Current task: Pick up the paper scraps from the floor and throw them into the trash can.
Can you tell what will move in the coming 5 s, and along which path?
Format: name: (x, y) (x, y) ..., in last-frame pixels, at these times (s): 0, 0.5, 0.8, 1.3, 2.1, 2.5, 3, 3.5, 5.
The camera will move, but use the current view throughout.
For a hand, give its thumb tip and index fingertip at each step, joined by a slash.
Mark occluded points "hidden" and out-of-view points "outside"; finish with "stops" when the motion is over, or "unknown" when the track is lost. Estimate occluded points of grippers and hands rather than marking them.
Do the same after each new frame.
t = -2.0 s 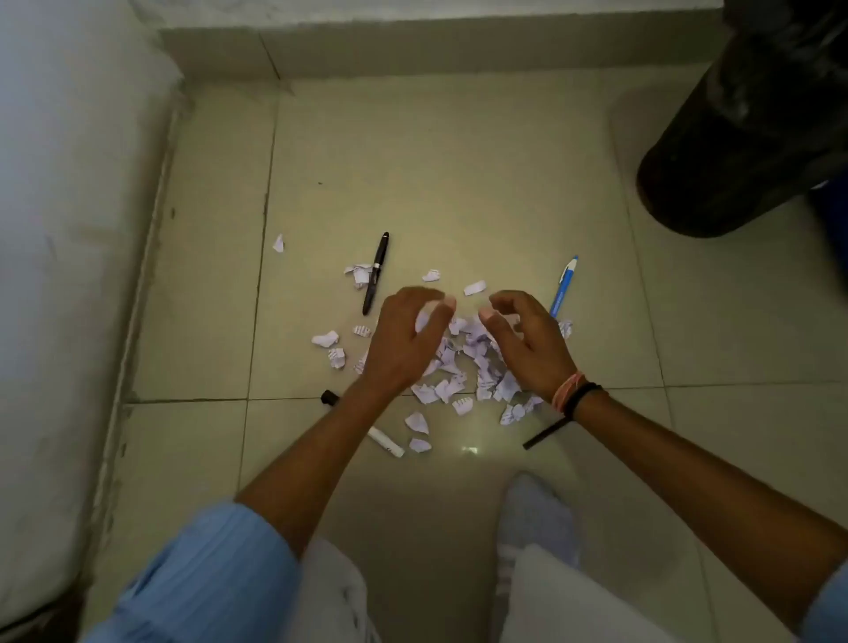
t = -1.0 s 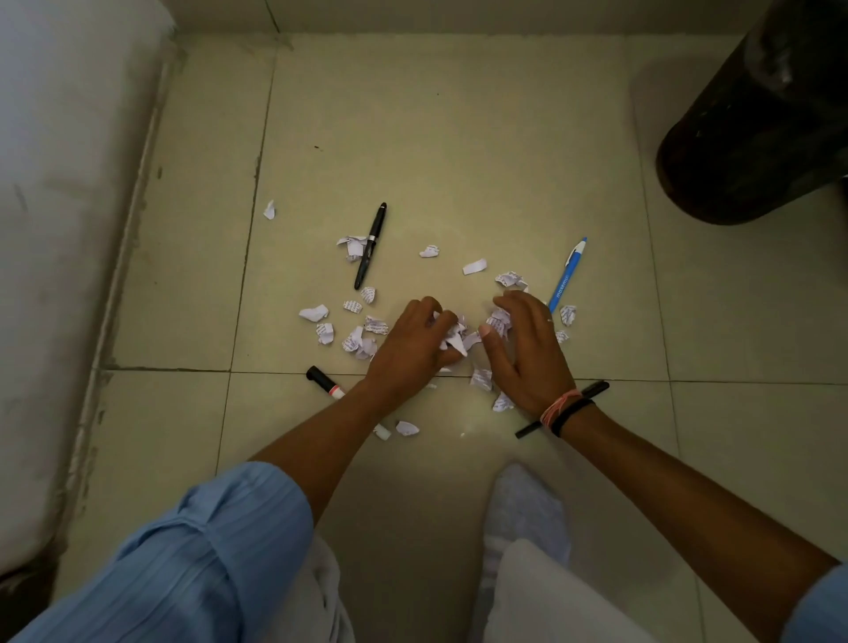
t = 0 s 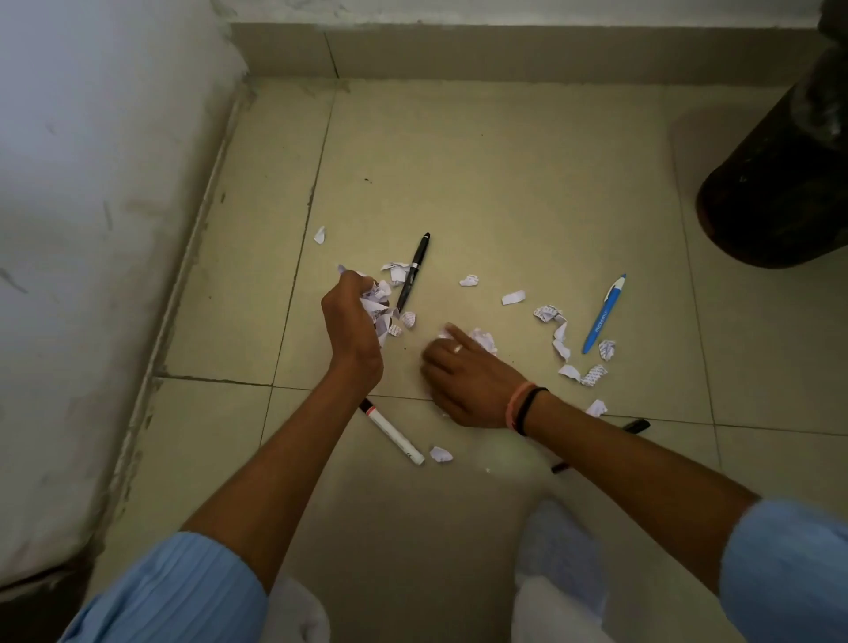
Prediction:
handful of paper scraps: (376, 305) (397, 310) (410, 314) (468, 310) outside hidden hidden hidden hidden
handful of paper scraps: (474, 342) (480, 349) (466, 352) (548, 321) outside hidden hidden hidden hidden
black trash can: (784, 172) (784, 172) (784, 172) (784, 172) (784, 172) (784, 172) outside (692, 262) (692, 262)
left hand: (367, 281)/(372, 293) (387, 284)/(391, 298) (395, 289)/(405, 302) (467, 285)/(457, 296) outside outside outside (777, 137)/(751, 154) (480, 301)/(473, 293)
right hand: (435, 384)/(435, 372) (443, 385)/(460, 328) (462, 360)/(471, 357) (541, 289)/(552, 302) outside outside outside outside (594, 357)/(580, 352)

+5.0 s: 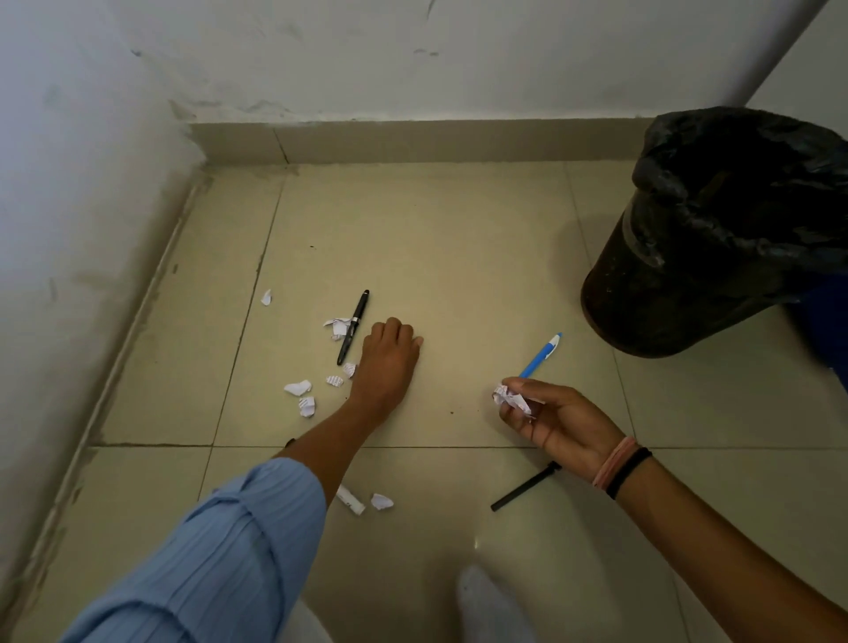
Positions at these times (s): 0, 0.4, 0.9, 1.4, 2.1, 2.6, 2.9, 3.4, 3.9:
handful of paper scraps: (311, 392) (311, 392) (305, 352) (302, 391) (285, 355) (268, 376) (282, 374) (306, 370) (310, 341)
handful of paper scraps: (511, 399) (511, 404) (408, 406) (338, 376) (356, 345) (348, 298) (332, 322) (325, 303) (348, 274)
left hand: (416, 348)/(409, 340) (425, 337)/(400, 366) (303, 307)/(304, 329) (315, 404)/(285, 387) (287, 354)/(279, 363) (273, 347)/(280, 352) (323, 376)/(305, 368) (313, 360)/(303, 366) (311, 343)/(307, 336)
right hand: (510, 388)/(499, 385) (489, 373)/(502, 389) (387, 376)/(393, 393) (329, 382)/(353, 369) (356, 339)/(352, 339) (332, 309)/(345, 314) (336, 336)/(340, 319) (337, 302)/(338, 312) (349, 287)/(345, 295)

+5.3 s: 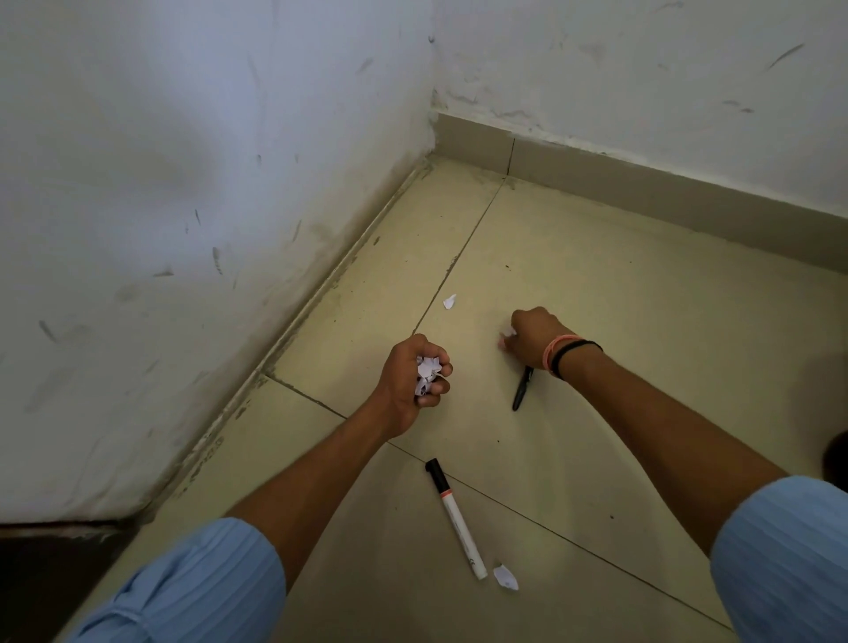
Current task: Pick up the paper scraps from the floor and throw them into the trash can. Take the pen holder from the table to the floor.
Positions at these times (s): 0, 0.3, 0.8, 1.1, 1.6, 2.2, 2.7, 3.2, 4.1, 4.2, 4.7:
handful of paper scraps: (427, 375) (427, 375) (401, 378) (445, 398) (498, 423) (581, 462) outside hidden hidden hidden hidden
handful of paper scraps: (509, 331) (492, 320) (447, 303) (485, 317) (602, 380) (733, 436) outside hidden hidden hidden hidden
left hand: (435, 357)/(444, 365) (434, 358)/(441, 366) (414, 359)/(419, 369) (475, 363)/(447, 395) (517, 616)/(506, 553) (599, 462)/(607, 458) outside outside unknown
right hand: (506, 334)/(518, 340) (490, 304)/(492, 318) (451, 306)/(452, 312) (478, 310)/(485, 312) (589, 368)/(598, 378) (734, 414)/(733, 418) outside outside unknown

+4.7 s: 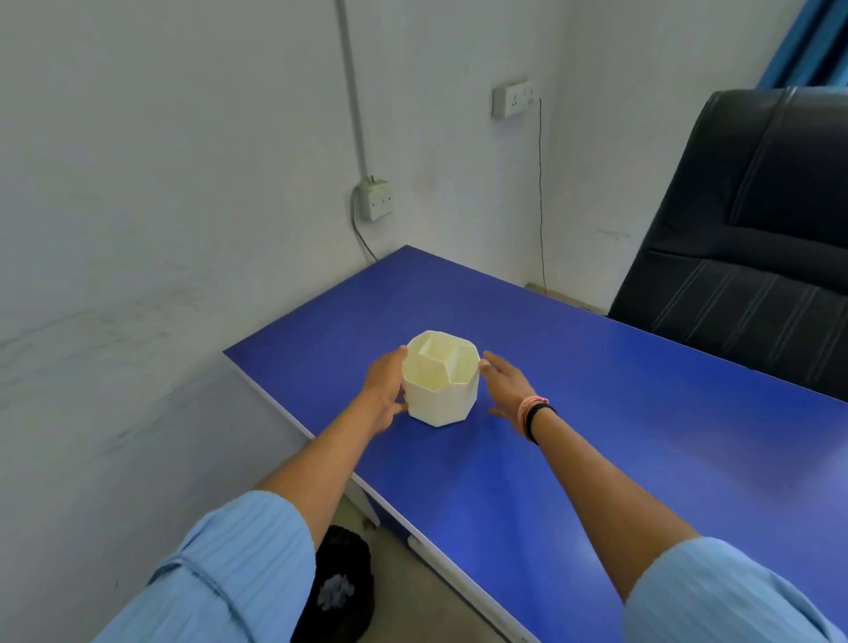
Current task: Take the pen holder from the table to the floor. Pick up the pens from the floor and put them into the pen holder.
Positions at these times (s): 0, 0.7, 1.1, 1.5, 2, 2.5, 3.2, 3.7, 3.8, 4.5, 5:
cream pen holder: (441, 379) (210, 440) outside outside outside outside stops
left hand: (410, 352)/(421, 356) (144, 458)/(158, 438) outside outside outside outside outside outside outside outside outside
right hand: (485, 360)/(486, 358) (252, 427)/(243, 428) outside outside outside outside outside outside outside outside outside

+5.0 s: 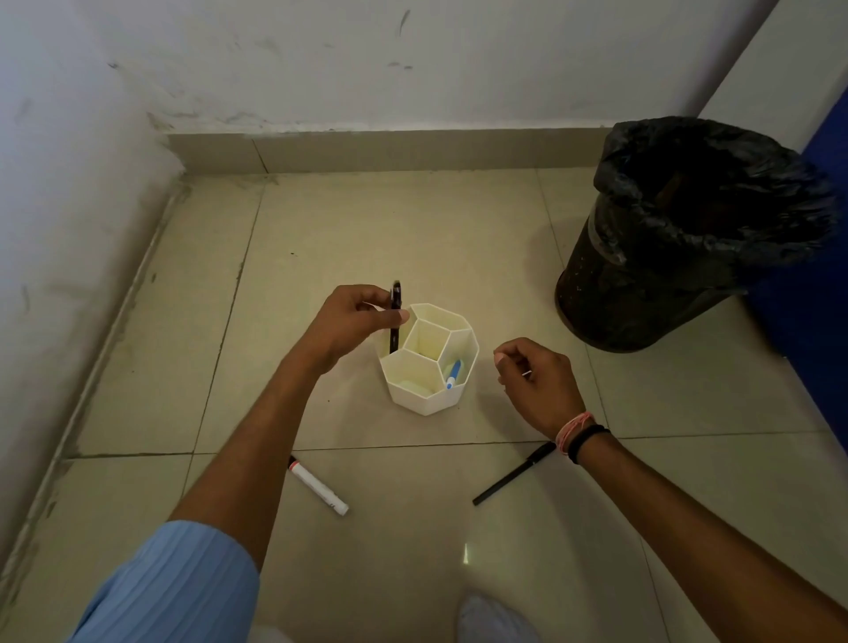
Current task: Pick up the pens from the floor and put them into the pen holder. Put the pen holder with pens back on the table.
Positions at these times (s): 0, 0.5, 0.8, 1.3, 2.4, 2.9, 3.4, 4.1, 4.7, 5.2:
cream pen holder: (428, 359) (428, 359) (428, 359) (428, 359) (428, 359) (428, 359) (428, 359) (427, 359) (442, 149) hidden
slim black pen: (514, 473) (512, 474) (507, 403) (454, 317) (461, 322) stops
white marker with black cap: (314, 484) (314, 484) (310, 486) (308, 484) (371, 357) (400, 352) (401, 380) stops
left hand: (404, 314)/(400, 306) (340, 381)/(312, 371) (303, 452)/(278, 455) (280, 453)/(262, 463) (330, 316)/(327, 311) (362, 320)/(355, 320) (390, 323)/(376, 345) (376, 315)/(413, 320) (361, 70)/(412, 72) unknown
right hand: (501, 355)/(495, 357) (535, 432)/(562, 413) (533, 361)/(544, 374) (472, 303)/(468, 308) (506, 328)/(499, 335) (509, 341)/(502, 347) (493, 341)/(488, 351) (480, 342)/(466, 328) (544, 71)/(497, 59) unknown

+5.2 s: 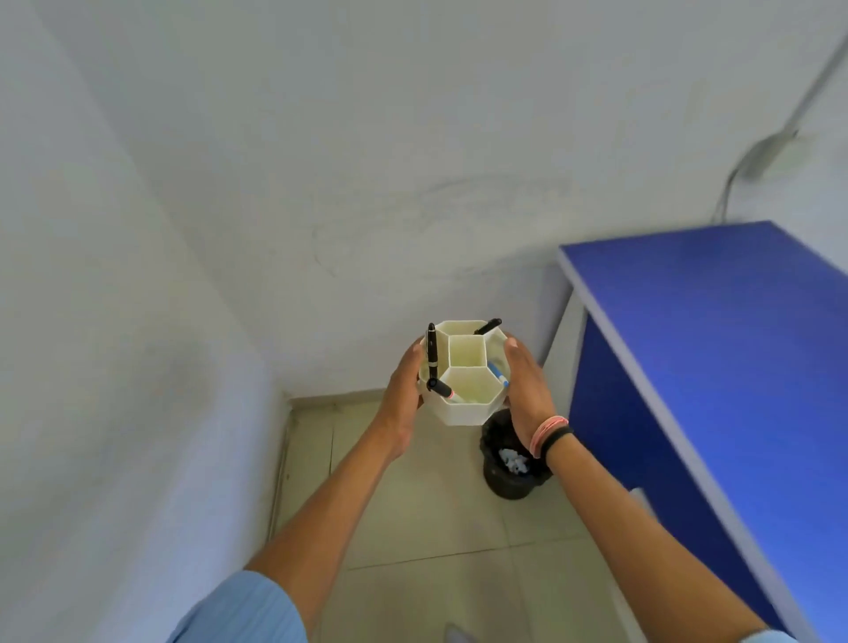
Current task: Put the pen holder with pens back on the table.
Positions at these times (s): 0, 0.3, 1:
cream pen holder: (465, 371) (572, 324) outside
left hand: (424, 346)/(447, 345) (527, 274)/(564, 281) (837, 310)/outside
right hand: (510, 340)/(488, 335) (656, 280)/(610, 285) outside

